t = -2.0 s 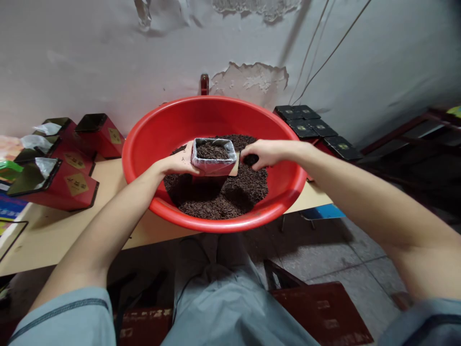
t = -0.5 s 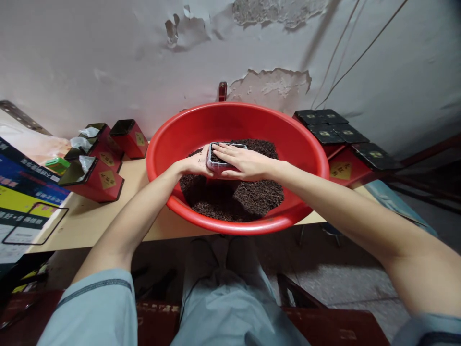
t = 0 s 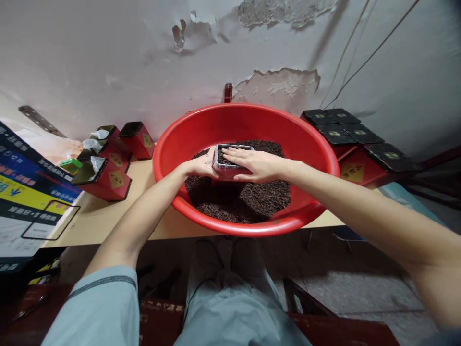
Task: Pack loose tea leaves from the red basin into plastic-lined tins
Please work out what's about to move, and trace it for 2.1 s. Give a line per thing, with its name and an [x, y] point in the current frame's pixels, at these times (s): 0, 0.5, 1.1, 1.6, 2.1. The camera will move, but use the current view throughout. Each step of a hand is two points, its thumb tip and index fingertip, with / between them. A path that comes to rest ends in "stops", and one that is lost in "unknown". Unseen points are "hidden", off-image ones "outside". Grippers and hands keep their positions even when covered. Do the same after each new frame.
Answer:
red rectangular tea tin: [232, 168] [234, 170] [233, 166] [241, 171] [245, 176]
clear plastic liner bag: [232, 160] [234, 161] [233, 156] [242, 158] [249, 156]
left hand: [220, 179]/[221, 148] [222, 180]/[225, 148] [221, 175]/[221, 144] [232, 180]/[232, 145] [246, 164]/[240, 158]
right hand: [232, 180]/[219, 156] [239, 188]/[223, 158] [250, 142]/[240, 148] [252, 176]/[246, 147] [256, 177]/[249, 137]

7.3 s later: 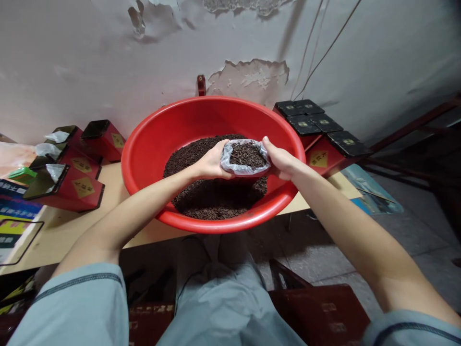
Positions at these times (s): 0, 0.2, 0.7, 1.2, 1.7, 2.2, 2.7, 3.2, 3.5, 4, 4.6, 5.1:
red rectangular tea tin: [243, 167] [229, 172] [228, 178] stops
clear plastic liner bag: [245, 158] [229, 160] [229, 161] [230, 153] [229, 149] [230, 148] [226, 155] [227, 160] [226, 161] [224, 160] [235, 150] [229, 154]
left hand: [233, 178]/[236, 144] [220, 180]/[225, 149] [223, 154]/[212, 162] [202, 147]/[204, 142] [208, 149]/[204, 142] [205, 160]/[205, 137] [227, 145]/[228, 142] [227, 184]/[221, 141] [227, 184]/[221, 140] [229, 174]/[224, 145] [234, 150]/[227, 152] [233, 146]/[227, 148]
right hand: [260, 134]/[246, 146] [240, 146]/[231, 160] [242, 155]/[244, 157] [251, 144]/[256, 136] [255, 136]/[255, 128] [252, 158]/[247, 136] [215, 154]/[215, 150] [219, 120]/[222, 136] [217, 115]/[223, 136] [206, 128]/[223, 144] [236, 147]/[237, 129] [221, 159]/[226, 159]

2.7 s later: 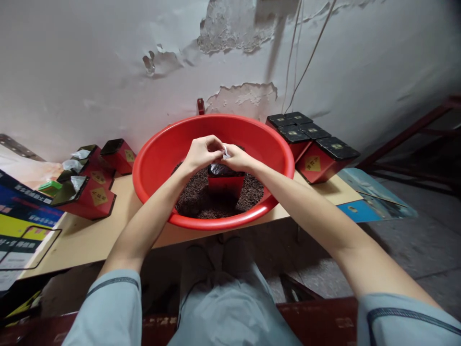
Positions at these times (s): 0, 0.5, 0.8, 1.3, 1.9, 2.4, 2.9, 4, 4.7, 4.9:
clear plastic liner bag: [222, 161] [223, 166] [222, 167] [221, 166] [229, 157] [224, 161] [229, 166] [229, 158] [230, 167] [230, 168]
left hand: [222, 153]/[223, 150] [225, 188]/[218, 151] [224, 188]/[219, 150] [226, 178]/[221, 154] [229, 157]/[224, 159] [227, 153]/[222, 155] [237, 167]/[231, 160] [229, 165]/[235, 168] [227, 179]/[230, 172] [227, 180]/[229, 173]
right hand: [212, 161]/[212, 158] [214, 133]/[218, 146] [212, 129]/[219, 146] [204, 139]/[219, 152] [230, 154]/[231, 140] [218, 165]/[222, 165] [224, 159]/[220, 162] [216, 164]/[229, 161] [233, 171]/[229, 174] [232, 172]/[229, 175]

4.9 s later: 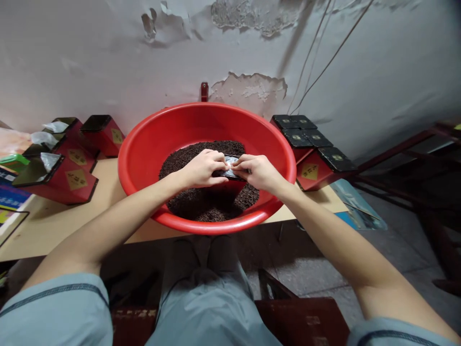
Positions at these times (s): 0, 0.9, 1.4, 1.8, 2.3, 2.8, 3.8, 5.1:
red rectangular tea tin: [228, 180] [230, 175] [227, 176] [226, 179] [225, 177] [220, 179] [230, 173] [321, 168]
clear plastic liner bag: [230, 166] [234, 165] [229, 165] [221, 169] [220, 168] hidden hidden hidden
black tin lid with gold underside: hidden hidden [246, 149] [236, 162] [236, 159] [225, 164] [232, 162] [326, 157]
left hand: [225, 179]/[228, 172] [225, 181]/[227, 173] [223, 181]/[227, 169] [223, 180]/[225, 167] [223, 179]/[224, 167] [207, 165]/[207, 163] [223, 179]/[224, 144] [303, 181]/[317, 161]

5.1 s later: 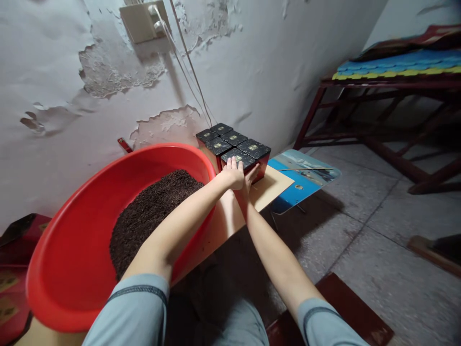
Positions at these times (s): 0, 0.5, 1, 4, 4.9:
red rectangular tea tin: [238, 170] [236, 173] [229, 179] stops
black tin lid with gold underside: [238, 159] [236, 160] [231, 165] stops
red rectangular tea tin: outside outside outside [155, 207] [140, 199]
clear plastic liner bag: outside outside outside hidden [147, 150]
left hand: [236, 186]/[240, 162] [229, 190]/[235, 167] [120, 231]/[127, 217] [144, 226]/[146, 203] [138, 215]/[121, 184]

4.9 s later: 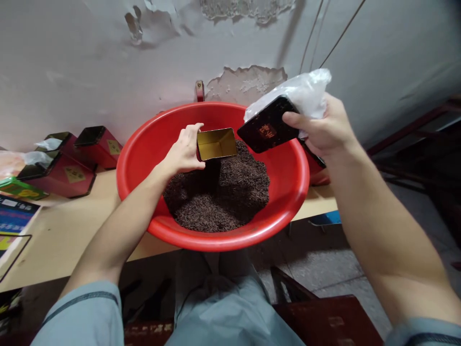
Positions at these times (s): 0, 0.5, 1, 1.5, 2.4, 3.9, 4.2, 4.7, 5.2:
red rectangular tea tin: [215, 150] [216, 151] [223, 167] [223, 167] [223, 167] [227, 176] stops
clear plastic liner bag: [295, 93] [277, 108] [256, 111] [277, 126] [294, 126] [240, 138] [233, 143] [234, 146] [225, 159]
black tin lid with gold underside: [269, 126] [245, 170] stops
left hand: [207, 165]/[206, 126] [201, 165]/[200, 148] [224, 146]/[210, 118] [202, 114]/[203, 113] [228, 122]/[231, 110] [227, 157]/[228, 129] [230, 119]/[218, 133] [204, 152]/[222, 131] [203, 167]/[215, 150]
right hand: [278, 120]/[289, 103] [258, 117]/[268, 114] [273, 96]/[273, 109] [319, 115]/[324, 120] [330, 136]/[328, 133] [244, 115]/[247, 110] [246, 127]/[240, 129] [254, 163]/[235, 141] [242, 175]/[226, 151]

